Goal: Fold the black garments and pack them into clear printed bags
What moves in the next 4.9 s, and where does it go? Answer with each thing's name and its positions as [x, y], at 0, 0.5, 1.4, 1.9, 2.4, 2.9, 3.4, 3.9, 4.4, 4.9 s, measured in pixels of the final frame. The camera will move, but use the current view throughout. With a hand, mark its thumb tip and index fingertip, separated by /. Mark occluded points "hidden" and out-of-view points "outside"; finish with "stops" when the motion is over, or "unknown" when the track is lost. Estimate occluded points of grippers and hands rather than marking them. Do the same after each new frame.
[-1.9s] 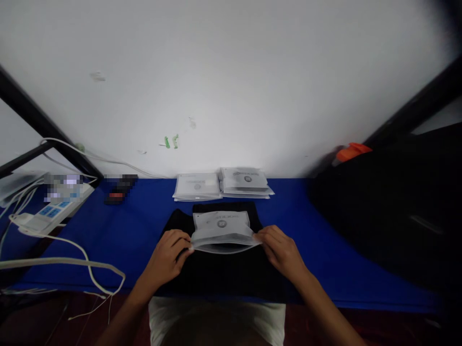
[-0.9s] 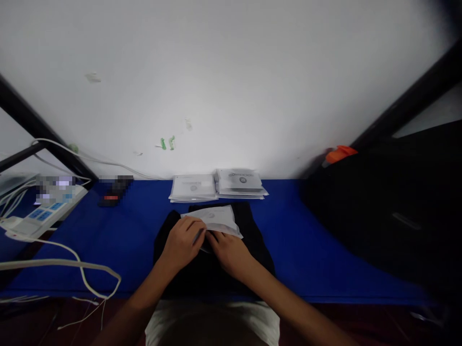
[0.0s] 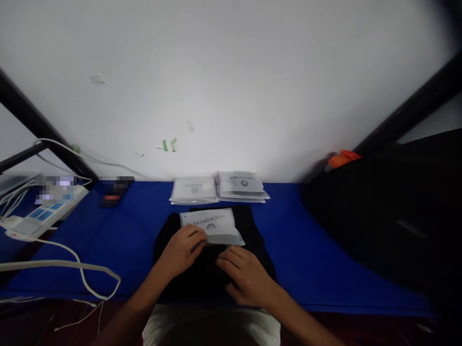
clear printed plastic bag: [212, 227] [206, 219] [195, 189] stops
black garment: [219, 250] [231, 260] [224, 247] [217, 242] [207, 239] [214, 244] [215, 245] [207, 249] [209, 252] [218, 258]
left hand: [203, 241]/[208, 242] [196, 233]/[200, 234] [223, 261]/[224, 215] [202, 244]/[203, 222] [155, 234]/[158, 217] [190, 254]/[196, 235] [186, 208]/[187, 202] [171, 225]/[173, 217] [183, 229]/[179, 220] [182, 283]/[180, 275]
right hand: [230, 279]/[215, 268] [253, 281]/[237, 270] [248, 261]/[219, 252] [258, 253]/[234, 248] [261, 240]/[244, 237] [249, 250]/[239, 239] [247, 203]/[244, 200] [229, 243]/[229, 230] [232, 237]/[233, 235] [269, 279]/[268, 282]

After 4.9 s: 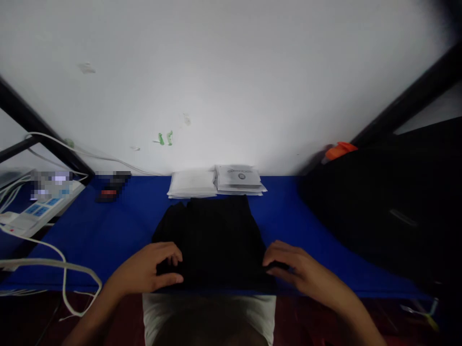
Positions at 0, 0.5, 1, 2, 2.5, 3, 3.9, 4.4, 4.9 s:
clear printed plastic bag: [239, 176] [239, 176] [235, 171] [201, 222] [205, 225] [218, 221] [216, 223] [216, 218] [213, 229]
black garment: hidden hidden hidden [204, 228] [211, 233] [218, 226] [216, 234] [215, 232] [235, 262]
left hand: [181, 273]/[179, 266] [202, 256]/[195, 228] [201, 257]/[194, 226] [222, 244]/[226, 239] [209, 237]/[213, 242] [180, 227]/[183, 233] [207, 224]/[208, 227] [203, 225]/[215, 219] [203, 243]/[216, 237]
right hand: [265, 268]/[264, 271] [243, 205]/[239, 199] [247, 181]/[242, 170] [233, 242]/[226, 244] [234, 240]/[228, 245] [257, 230]/[246, 232] [230, 256]/[210, 247] [215, 244]/[204, 234] [259, 279]/[232, 258]

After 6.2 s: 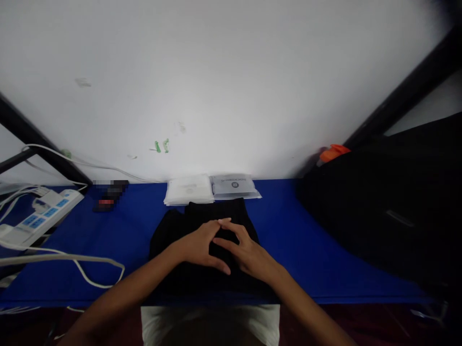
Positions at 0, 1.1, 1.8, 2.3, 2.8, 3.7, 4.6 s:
black garment: [222, 245] [219, 241] [211, 241] [214, 242] [212, 243] [213, 248] [214, 261]
left hand: [228, 268]/[231, 219] [205, 246]/[203, 226] [174, 237]/[185, 219] [193, 227]/[194, 227] [189, 203]/[189, 195] [185, 275]/[183, 263] [202, 257]/[188, 228]
right hand: [240, 252]/[213, 240] [263, 241]/[241, 234] [261, 234]/[246, 230] [252, 231]/[244, 229] [236, 200]/[235, 190] [256, 286]/[255, 287] [223, 250]/[228, 230]

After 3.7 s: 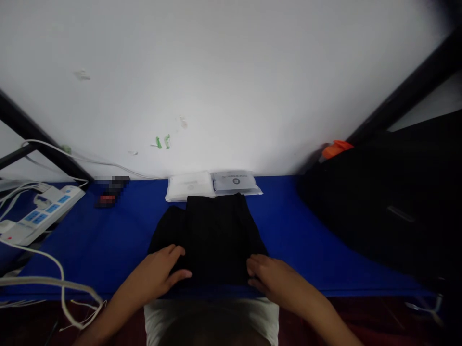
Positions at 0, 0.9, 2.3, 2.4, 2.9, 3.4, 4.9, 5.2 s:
clear printed plastic bag: [236, 182] [236, 182] [200, 224] [200, 224] [221, 223] [216, 224] [220, 215] [192, 167]
black garment: [215, 243] [217, 255] stops
black garment: hidden hidden [201, 229] [202, 229] [221, 228] [219, 234] [233, 251] [232, 253]
left hand: [187, 270]/[185, 258] [204, 252]/[189, 225] [218, 248]/[222, 244] [224, 250]/[230, 251] [197, 227]/[201, 230] [207, 243]/[202, 246] [197, 220]/[208, 219] [172, 177]/[176, 174]
right hand: [257, 280]/[255, 281] [224, 245]/[229, 226] [228, 243]/[224, 245] [231, 244]/[226, 245] [257, 235]/[248, 237] [255, 234]/[244, 225] [261, 272]/[242, 263] [253, 264]/[235, 255]

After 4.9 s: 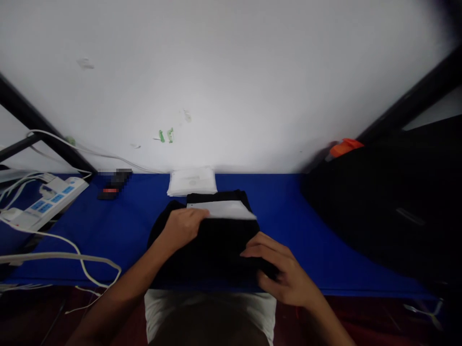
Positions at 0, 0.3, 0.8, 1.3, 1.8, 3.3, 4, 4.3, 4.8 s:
clear printed plastic bag: [222, 210] [195, 161] [192, 179] stops
black garment: [234, 246] [232, 248] [219, 230] [214, 234] [210, 228] [215, 227] [213, 232] [209, 234] [213, 236]
left hand: [199, 215]/[209, 214] [175, 171]/[178, 168] [217, 231]/[219, 199] [191, 237]/[202, 212] [165, 221]/[162, 196] [188, 203]/[184, 209] [187, 199]/[186, 195] [191, 219]/[189, 215] [194, 254]/[191, 249]
right hand: [261, 268]/[243, 258] [254, 259]/[236, 250] [240, 245]/[222, 241] [246, 249]/[222, 243] [266, 233]/[246, 228] [249, 230]/[243, 214] [242, 190]/[238, 184] [226, 220]/[226, 215] [242, 262]/[246, 254]

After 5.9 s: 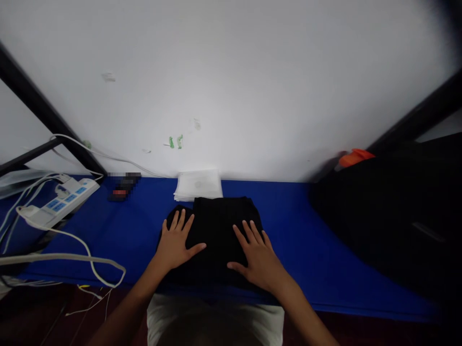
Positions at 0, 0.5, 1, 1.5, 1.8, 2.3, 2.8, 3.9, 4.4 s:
right hand: [227, 263]/[233, 225] [228, 250]/[234, 224] [229, 247]/[235, 225] unknown

